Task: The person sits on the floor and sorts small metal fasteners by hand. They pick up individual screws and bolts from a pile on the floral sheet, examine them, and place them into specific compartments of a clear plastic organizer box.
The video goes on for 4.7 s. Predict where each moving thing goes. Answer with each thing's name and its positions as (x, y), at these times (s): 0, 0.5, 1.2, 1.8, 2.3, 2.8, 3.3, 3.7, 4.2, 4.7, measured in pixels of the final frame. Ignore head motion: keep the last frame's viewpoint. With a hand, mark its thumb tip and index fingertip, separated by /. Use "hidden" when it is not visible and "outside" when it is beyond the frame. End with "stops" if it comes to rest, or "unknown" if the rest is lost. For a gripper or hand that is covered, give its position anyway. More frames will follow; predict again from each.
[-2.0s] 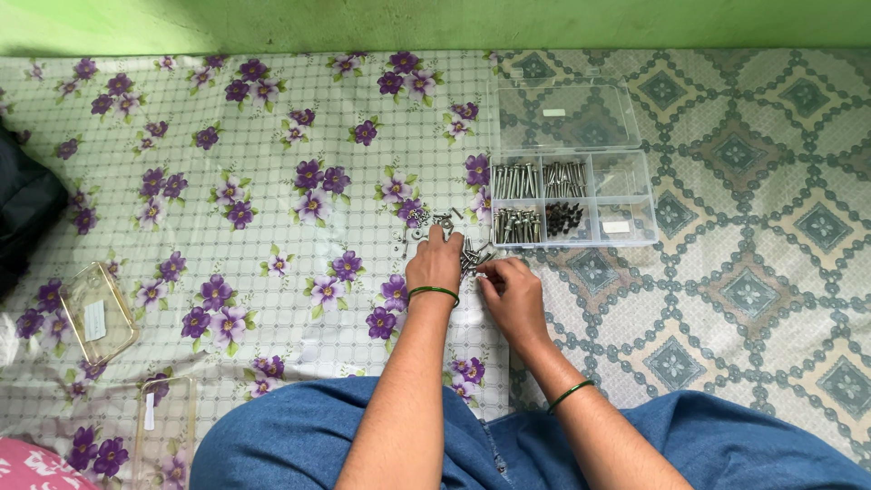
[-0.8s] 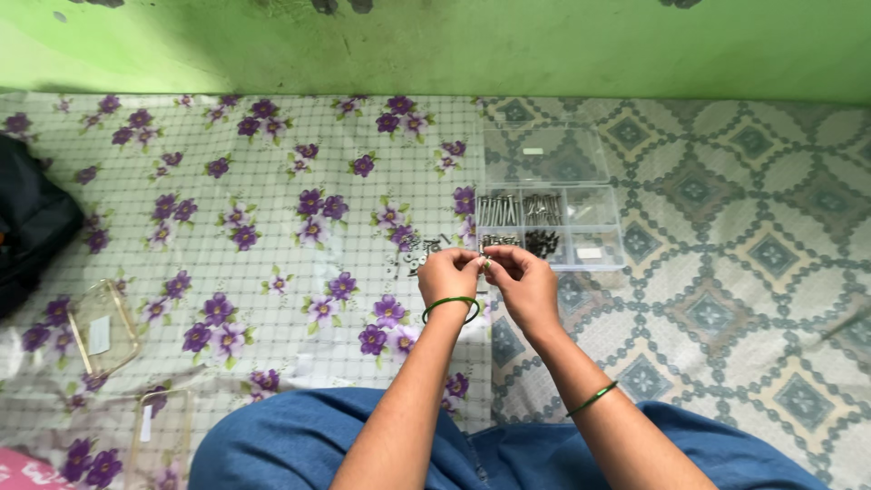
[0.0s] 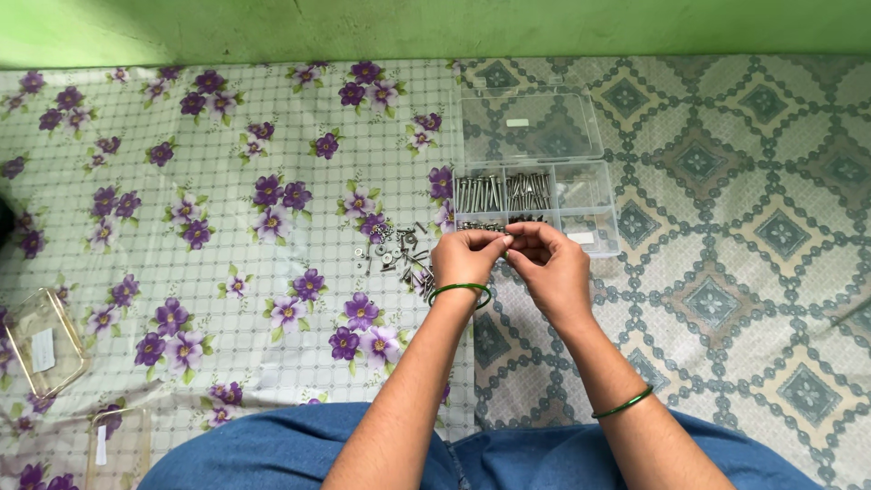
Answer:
small metal screw: (508, 241) (511, 234) (512, 235) (507, 234) (513, 236) (518, 228) (530, 184) (531, 186) hidden hidden
left hand: (506, 240)/(500, 237) (510, 236)/(500, 232) (507, 237)/(504, 228) (505, 234)/(500, 227) (510, 235)/(506, 234) (515, 227)/(512, 226) (524, 188)/(524, 183) (521, 183)/(511, 181) (477, 193)/(478, 185) (424, 267)/(433, 257)
right hand: (508, 252)/(510, 229) (509, 243)/(509, 222) (513, 243)/(512, 219) (511, 243)/(511, 222) (516, 242)/(517, 225) (520, 234)/(520, 221) (532, 195)/(537, 184) (533, 196)/(534, 183) (540, 187)/(541, 176) (458, 276)/(458, 266)

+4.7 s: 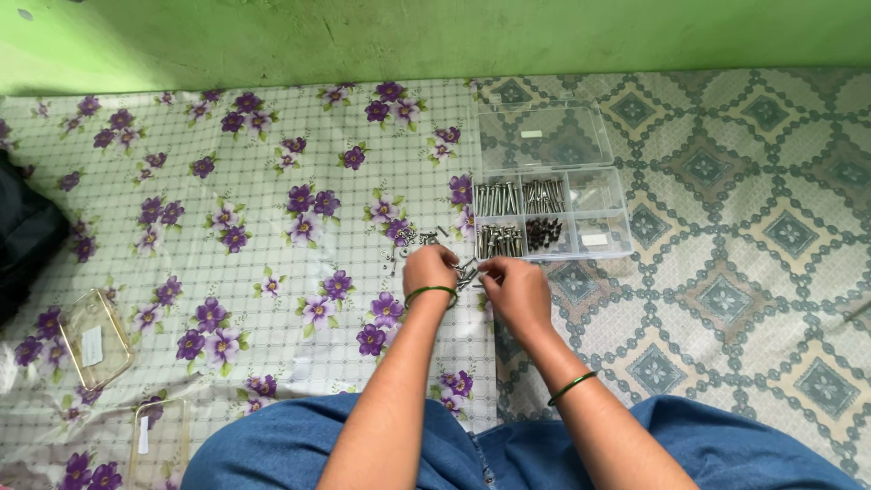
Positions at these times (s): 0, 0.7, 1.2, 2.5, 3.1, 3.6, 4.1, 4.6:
small metal screw: hidden hidden (477, 288) (538, 227) stops
left hand: (448, 270)/(456, 261) (453, 281)/(457, 281) (460, 274)/(459, 273) (537, 224)/(534, 215) (538, 224)/(533, 219) (538, 229)/(530, 227) stops
right hand: (483, 276)/(482, 267) (479, 285)/(483, 283) (489, 290)/(492, 288) (540, 234)/(536, 228) stops

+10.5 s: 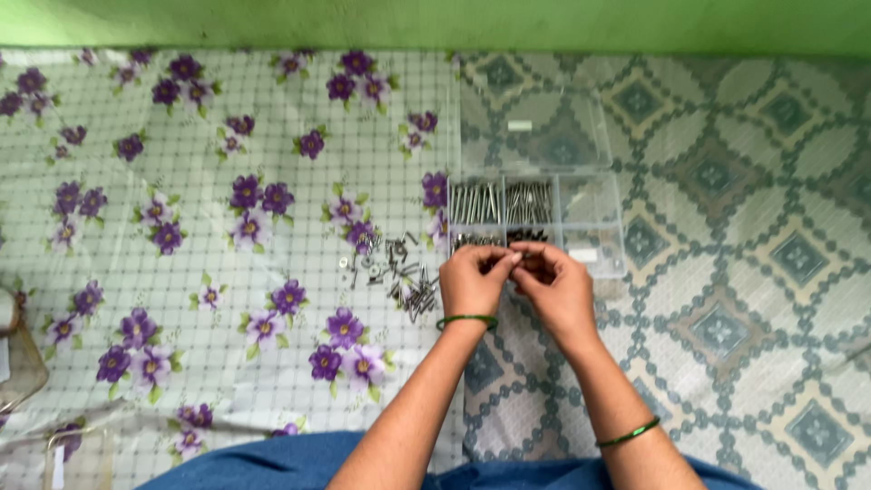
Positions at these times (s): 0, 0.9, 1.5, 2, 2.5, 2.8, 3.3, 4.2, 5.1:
small metal screw: (519, 259) (511, 261) (513, 263) (513, 264) (512, 270) (527, 256) (534, 226) (533, 226) hidden
right hand: (515, 268)/(513, 248) (510, 272)/(509, 248) (513, 272)/(510, 250) (514, 274)/(513, 250) (515, 278)/(516, 262) (528, 267)/(528, 252) (538, 234)/(537, 224) (541, 231)/(539, 223) (436, 287)/(434, 275)

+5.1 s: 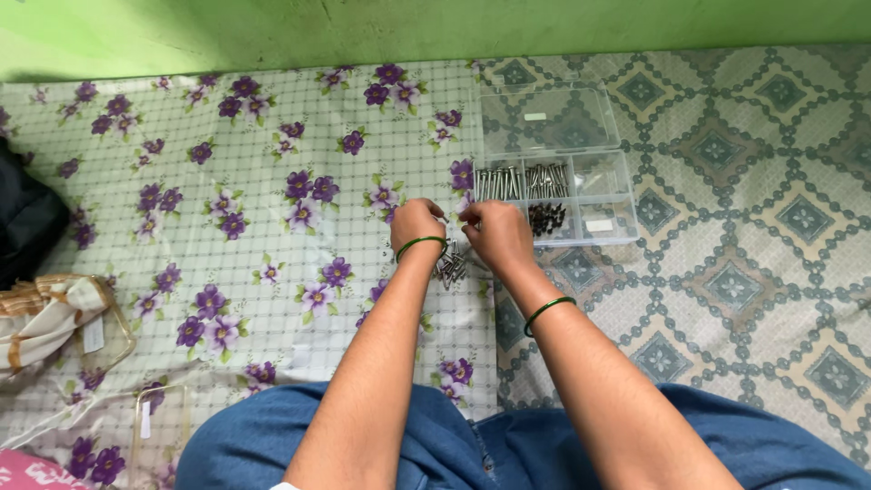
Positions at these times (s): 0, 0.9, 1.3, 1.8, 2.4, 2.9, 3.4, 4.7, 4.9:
small metal screw: hidden hidden (450, 245) (463, 214) (546, 216) (555, 207) stops
left hand: (434, 225)/(440, 215) (435, 250)/(437, 248) (436, 255)/(432, 249) (463, 220)/(458, 216) (544, 214)/(538, 210) (553, 208)/(546, 206) stops
right hand: (465, 227)/(464, 217) (459, 248)/(455, 243) (454, 250)/(454, 241) (469, 212)/(468, 207) (550, 215)/(546, 213) (556, 209)/(555, 203) (557, 209)/(557, 201) (554, 211)/(555, 193) (555, 211)/(554, 193)

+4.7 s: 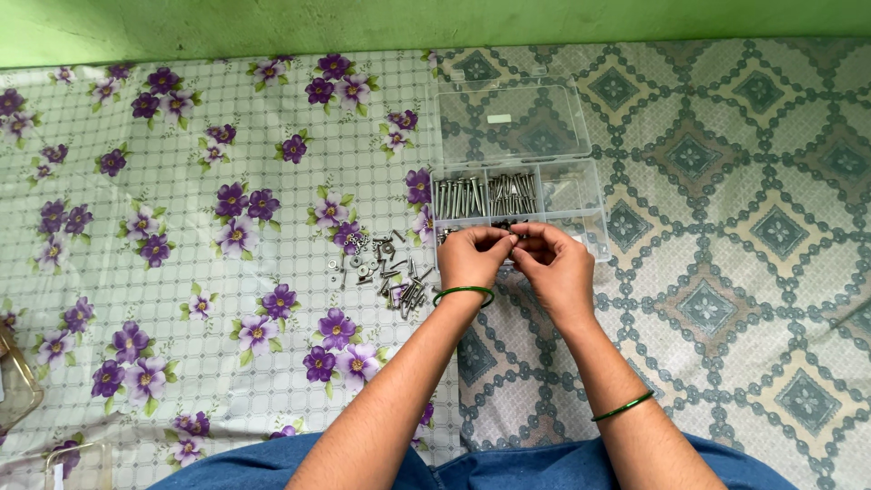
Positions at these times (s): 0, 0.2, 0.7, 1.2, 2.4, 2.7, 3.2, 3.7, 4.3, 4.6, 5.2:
small metal screw: (520, 237) (520, 238) (517, 236) (516, 232) (507, 199) hidden hidden hidden hidden hidden hidden
small metal screw: hidden hidden hidden hidden hidden hidden hidden hidden hidden (423, 271) (465, 263)
left hand: (511, 239)/(506, 236) (513, 240)/(507, 239) (514, 238)/(506, 236) (515, 233)/(510, 233) (483, 187)/(482, 185) (473, 196)/(473, 189) (418, 259)/(415, 252) (418, 276)/(411, 270) (406, 273)/(412, 272) (410, 274)/(415, 271) (466, 263)/(459, 252)
right hand: (516, 250)/(515, 229) (516, 249)/(514, 229) (514, 248)/(514, 227) (518, 243)/(518, 226) (505, 207)/(508, 199) (503, 204)/(505, 194) (440, 268)/(439, 255) (436, 282)/(431, 271) (434, 279)/(432, 268) (435, 280)/(434, 267) (473, 265)/(472, 256)

